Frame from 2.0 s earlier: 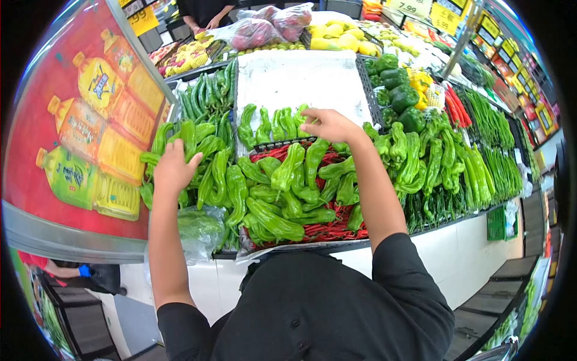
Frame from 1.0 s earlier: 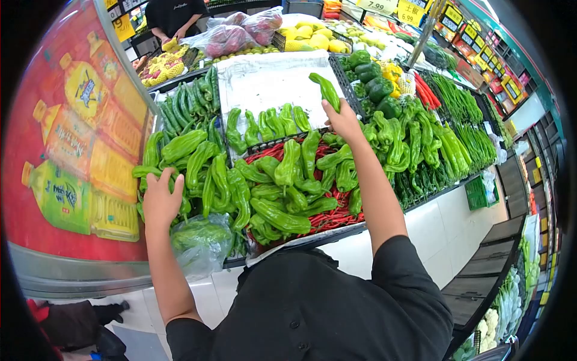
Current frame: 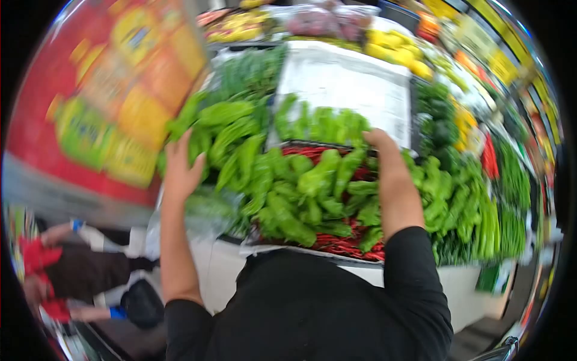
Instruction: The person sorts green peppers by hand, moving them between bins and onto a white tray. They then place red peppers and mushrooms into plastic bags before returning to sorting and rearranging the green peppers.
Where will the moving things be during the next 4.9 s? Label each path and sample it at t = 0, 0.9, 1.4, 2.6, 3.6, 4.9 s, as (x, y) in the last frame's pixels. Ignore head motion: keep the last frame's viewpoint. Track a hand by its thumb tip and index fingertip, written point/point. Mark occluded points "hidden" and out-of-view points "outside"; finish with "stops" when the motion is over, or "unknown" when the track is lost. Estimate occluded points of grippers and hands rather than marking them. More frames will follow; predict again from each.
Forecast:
green pepper: (359, 128) (371, 129) stops
bag of red chilies: hidden hidden hidden hidden (540, 268) (536, 243)
bag of white mushrooms: hidden hidden hidden hidden (535, 279) (527, 252)
left hand: (199, 156)/(188, 130) (344, 262)/(354, 250) (428, 267)/(432, 263) (429, 272)/(433, 271) (484, 293)/(485, 293) (528, 244)/(533, 235)
right hand: (360, 133)/(370, 137) (409, 238)/(418, 211) (444, 251)/(440, 236) (452, 261)/(452, 248) (512, 284)/(513, 282) (524, 247)/(529, 248)

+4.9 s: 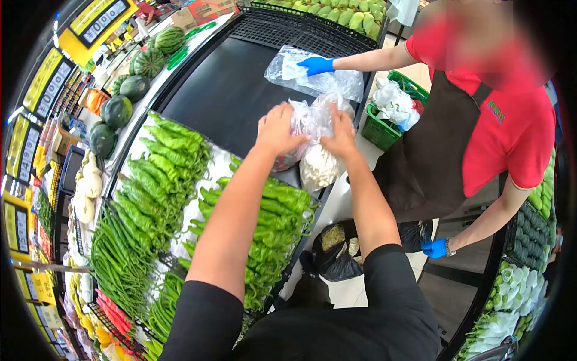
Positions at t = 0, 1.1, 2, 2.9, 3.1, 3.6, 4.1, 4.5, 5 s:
bag of red chilies: (288, 144) hidden outside outside hidden hidden hidden outside outside
bag of white mushrooms: (320, 162) hidden outside outside outside outside outside outside outside
bag of brown mushrooms: (334, 110) hidden hidden hidden hidden (106, 349) outside outside outside

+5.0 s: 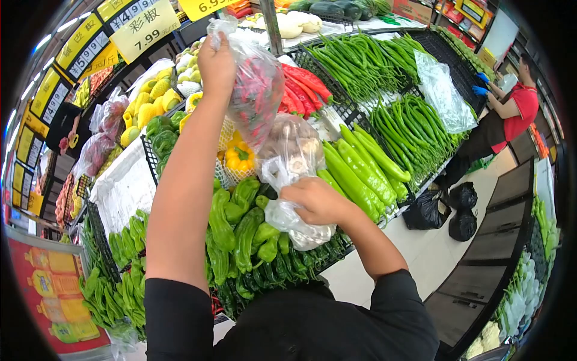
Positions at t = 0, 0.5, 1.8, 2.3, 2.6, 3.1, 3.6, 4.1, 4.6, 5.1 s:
green pepper: hidden hidden hidden (146, 256) (146, 256) (146, 256) (140, 276) (123, 223) (169, 193) (156, 214)
bag of red chilies: (252, 88) (255, 94) (235, 97) stops
left hand: (223, 32)/(228, 34) (236, 61)/(236, 58) (94, 244)/(95, 229) outside/(145, 360) outside (143, 357)/(138, 351) (124, 301)/(120, 298) (115, 318)/(106, 304) (122, 335)/(116, 323) (101, 322)/(97, 315)
right hand: (296, 209)/(289, 200) (313, 208)/(304, 198) (343, 214)/(328, 171) (288, 216)/(279, 181) (176, 300)/(159, 281) (148, 336)/(135, 330) (137, 323)/(129, 316) (100, 272)/(108, 254) (160, 214)/(165, 205) (153, 222)/(161, 206)

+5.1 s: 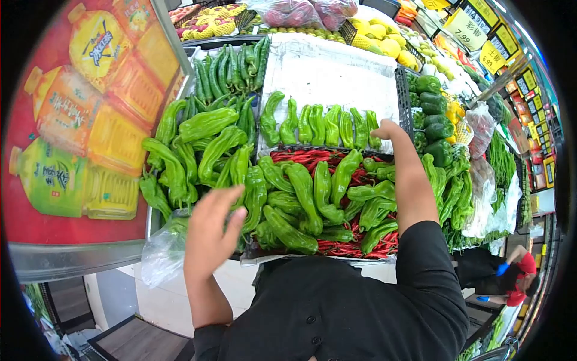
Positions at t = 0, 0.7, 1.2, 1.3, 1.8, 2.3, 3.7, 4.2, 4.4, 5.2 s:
green pepper: (219, 150) (240, 113) (387, 71) (395, 78) (381, 120) (383, 122) (386, 127) stops
wide green pepper: (207, 124) (207, 124) (207, 124) (207, 124) (207, 124) (207, 124) (356, 98) (413, 92) (405, 108) (396, 128)
left hand: (243, 210)/(241, 188) (234, 136)/(244, 107) (307, 156)/(304, 111) (278, 175)/(268, 132) (232, 229)/(224, 199) (215, 212)/(212, 189) (342, 129)/(333, 89) (330, 173)/(328, 129) (303, 186)/(304, 154) (276, 206)/(280, 186)
right hand: (370, 133)/(382, 128) (359, 176)/(367, 141) (395, 98)/(405, 91) (398, 95)/(406, 96) (381, 133)/(387, 137) (382, 138)/(393, 136) (381, 134)/(366, 113) (414, 98)/(419, 91) (405, 110)/(411, 107) (396, 138)/(402, 139)

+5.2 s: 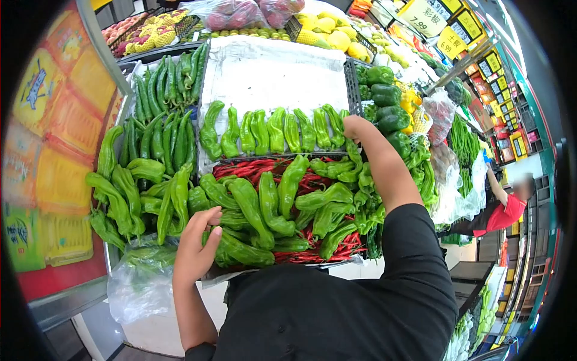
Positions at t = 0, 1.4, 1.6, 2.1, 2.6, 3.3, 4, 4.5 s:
long green pepper: (181, 195) (170, 185) (242, 207) (234, 222) (314, 144) (235, 65) (213, 77) (214, 78)
left hand: (218, 231)/(219, 209) (156, 224)/(146, 206) (208, 240)/(206, 224) (216, 246)/(205, 225) (201, 263)/(199, 238) (196, 257)/(195, 234) (197, 254)/(195, 231) (187, 255)/(186, 235)
right hand: (347, 135)/(354, 135) (334, 251)/(327, 231) (303, 246)/(306, 213) (252, 223)/(250, 209) (312, 179)/(315, 160) (236, 79)/(245, 72) (213, 93)/(221, 78) (224, 128)/(222, 108)

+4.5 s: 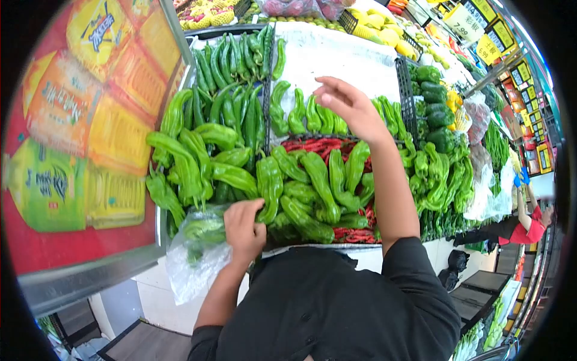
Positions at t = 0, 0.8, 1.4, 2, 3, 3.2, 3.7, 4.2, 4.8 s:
crooked green pepper: hidden (254, 236) (291, 183) (309, 64) (294, 61) stops
long curved green pepper: (182, 162) (182, 162) (182, 162) (182, 162) (182, 162) (182, 162) (166, 157) (317, 129) (324, 57)
left hand: (255, 223)/(261, 202) (233, 222)/(221, 196) (282, 213)/(285, 200) (276, 190)/(259, 157) (219, 184)/(218, 168) (193, 170)/(179, 153) (178, 173)/(162, 144) (311, 196)/(290, 152) (213, 215)/(207, 193)
right hand: (320, 99)/(314, 83) (267, 253)/(258, 225) (298, 209)/(299, 172) (312, 66)/(312, 71) (300, 60)/(310, 59) (308, 63)/(312, 59) (308, 157)/(299, 144) (326, 179)/(329, 149) (322, 66)/(323, 64)

